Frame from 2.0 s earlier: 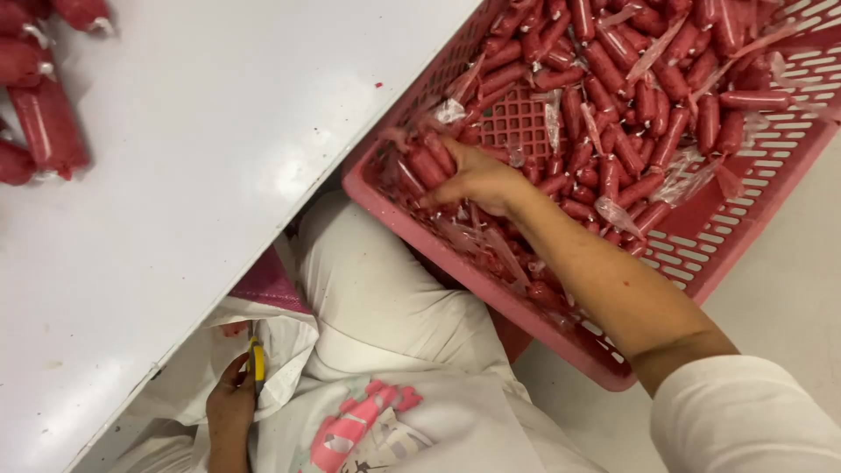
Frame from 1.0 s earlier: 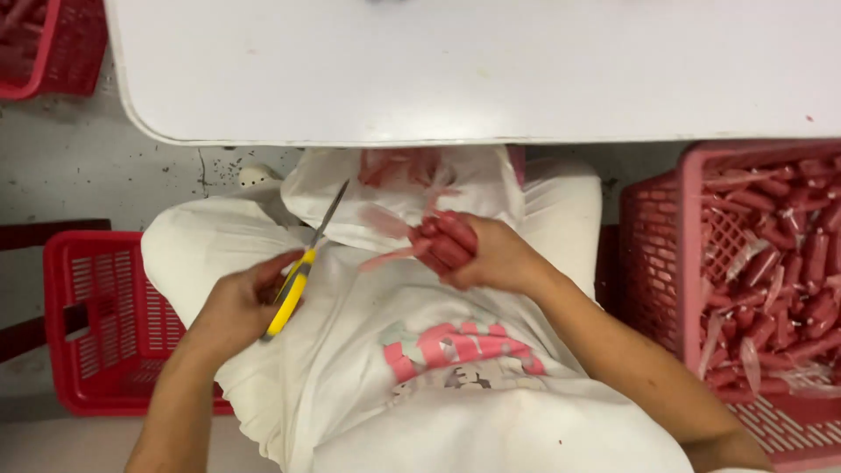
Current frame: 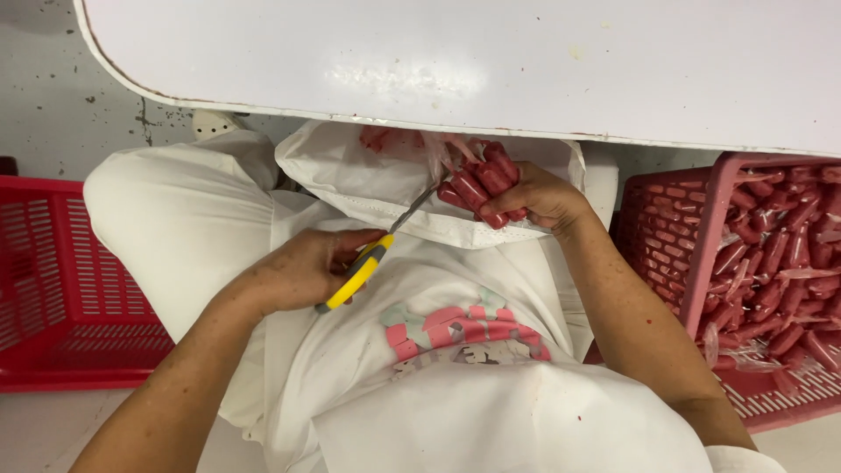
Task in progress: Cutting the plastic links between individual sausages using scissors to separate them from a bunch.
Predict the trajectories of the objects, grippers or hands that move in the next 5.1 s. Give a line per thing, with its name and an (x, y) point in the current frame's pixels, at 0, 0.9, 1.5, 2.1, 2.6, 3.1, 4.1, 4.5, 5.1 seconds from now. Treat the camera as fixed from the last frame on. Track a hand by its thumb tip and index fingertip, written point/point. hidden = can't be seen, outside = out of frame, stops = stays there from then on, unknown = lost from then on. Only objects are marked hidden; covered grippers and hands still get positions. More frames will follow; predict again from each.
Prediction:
yellow-handled scissors: (380, 247) (377, 238) (389, 233) (402, 238) (398, 235) (372, 246) (391, 236) (395, 222) (384, 202)
bunch of red sausages: (484, 185) (489, 179) (485, 179) (478, 174) (471, 191) (473, 191) (466, 195) (473, 184) (476, 184)
left hand: (362, 289)/(383, 236) (364, 283)/(382, 229) (369, 279)/(391, 224) (381, 282)/(405, 227) (384, 285)/(404, 227) (348, 292)/(377, 238) (368, 285)/(390, 231) (370, 268)/(395, 215) (371, 245)/(381, 186)
right hand: (479, 220)/(475, 187) (480, 212)/(485, 184) (484, 222)/(483, 191) (469, 217)/(479, 192) (475, 231)/(472, 194) (486, 230)/(473, 184) (477, 230)/(462, 186) stops

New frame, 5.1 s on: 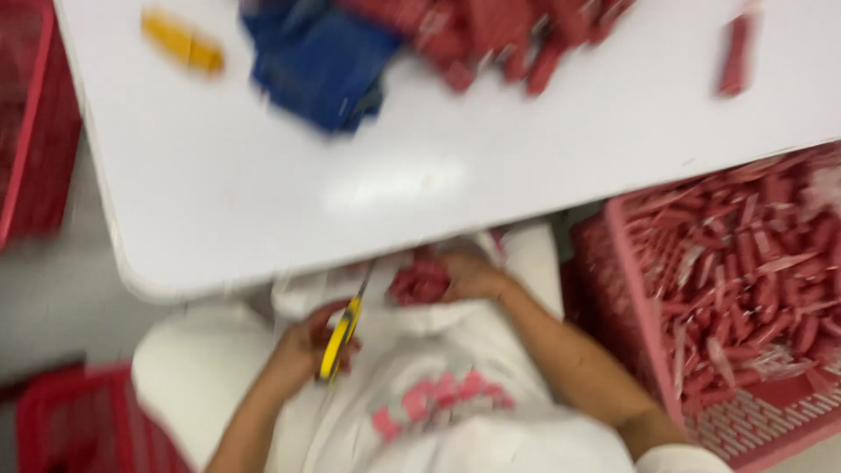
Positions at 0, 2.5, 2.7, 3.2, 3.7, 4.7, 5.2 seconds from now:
yellow-handled scissors: (350, 315) (329, 291) (305, 187) (304, 168) stops
single red sausage: (733, 55) (674, 27) (709, 24) (485, 205) (534, 370) (465, 223) (438, 233)
left hand: (349, 353)/(350, 303) (297, 273)/(305, 217) (275, 238)/(290, 188) (426, 259)/(461, 284) (459, 320)/(449, 331) (470, 210)/(443, 194) (438, 229)/(429, 210)
right hand: (423, 308)/(406, 282) (645, 29)/(675, 19) (686, 26)/(694, 19) (440, 249)/(432, 244) (555, 364)/(542, 377) (460, 223)/(460, 223) (444, 230)/(426, 228)

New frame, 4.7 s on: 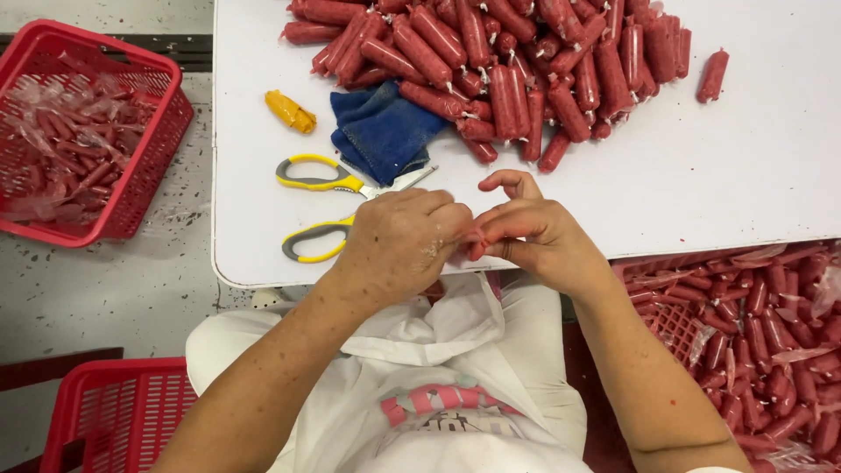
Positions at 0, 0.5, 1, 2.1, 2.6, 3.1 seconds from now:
yellow-handled scissors: (350, 197) (350, 197) (350, 197) (356, 218) (364, 374) (396, 339)
single red sausage: (474, 244) (454, 253) (446, 229) (433, 332) (448, 300) (447, 304)
left hand: (480, 237)/(462, 226) (457, 257)/(451, 242) (440, 242)/(429, 214) (314, 257)/(328, 208) (359, 410)/(369, 361) (399, 360)/(398, 329)
right hand: (474, 252)/(473, 253) (461, 258)/(447, 256) (429, 241)/(460, 212) (425, 339)/(422, 307) (445, 306)/(450, 287) (444, 314)/(447, 294)

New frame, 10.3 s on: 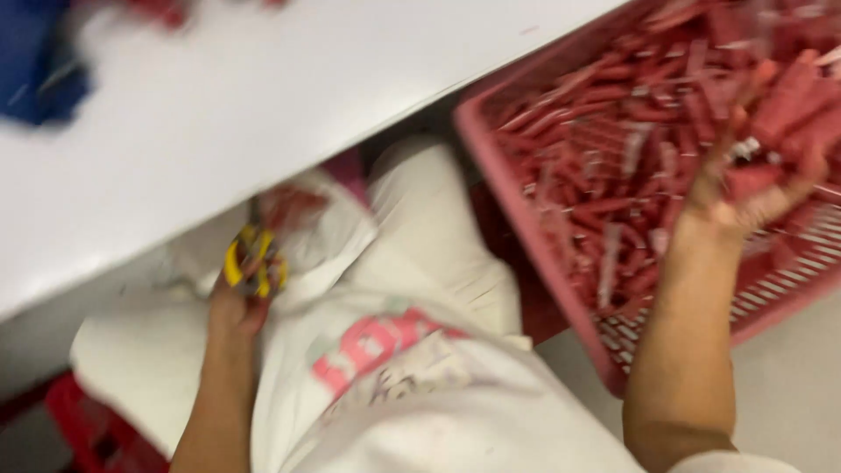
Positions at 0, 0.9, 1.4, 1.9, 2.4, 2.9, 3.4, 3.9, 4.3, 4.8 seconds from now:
yellow-handled scissors: (255, 250) (212, 264) (168, 372) (234, 323) (215, 325) (202, 326) (193, 316) (191, 322) (216, 323) (197, 336)
bunch of red sausages: (786, 125) (285, 252) (291, 237) (274, 252) (270, 257) (316, 239) (325, 245) (289, 252) (276, 252) (284, 257)
left hand: (261, 262)/(253, 234) (214, 274)/(215, 265) (163, 411)/(191, 388) (231, 364)/(243, 313) (212, 367)/(227, 315) (190, 364)/(209, 313) (178, 365)/(201, 309) (169, 361)/(195, 306) (204, 373)/(217, 308) (176, 381)/(201, 327)
right hand: (815, 151)/(826, 82) (278, 270)/(285, 260) (292, 253)/(291, 234) (282, 273)/(284, 264) (276, 279)/(265, 258) (335, 259)/(330, 246) (343, 264)/(326, 240) (295, 286)/(274, 249) (276, 270)/(274, 251) (282, 283)/(268, 245)

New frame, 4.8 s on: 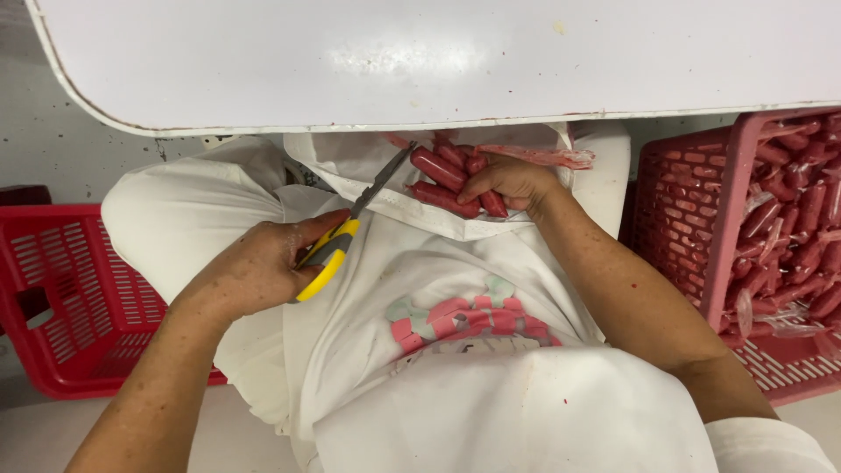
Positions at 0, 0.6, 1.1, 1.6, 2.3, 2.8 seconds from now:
yellow-handled scissors: (346, 231) (331, 241) (373, 218) (358, 219) (355, 228) (350, 227)
bunch of red sausages: (453, 180) (449, 186) (444, 198) (434, 205) stops
left hand: (317, 276)/(346, 222) (286, 284)/(336, 229) (326, 258)/(372, 211) (311, 251)/(362, 204) (313, 266)/(360, 217) (306, 253)/(354, 212)
right hand: (453, 209)/(427, 157) (460, 209)/(418, 166) (449, 223)/(440, 199) (450, 228)/(434, 204) (457, 235)/(429, 203) (448, 235)/(425, 205)

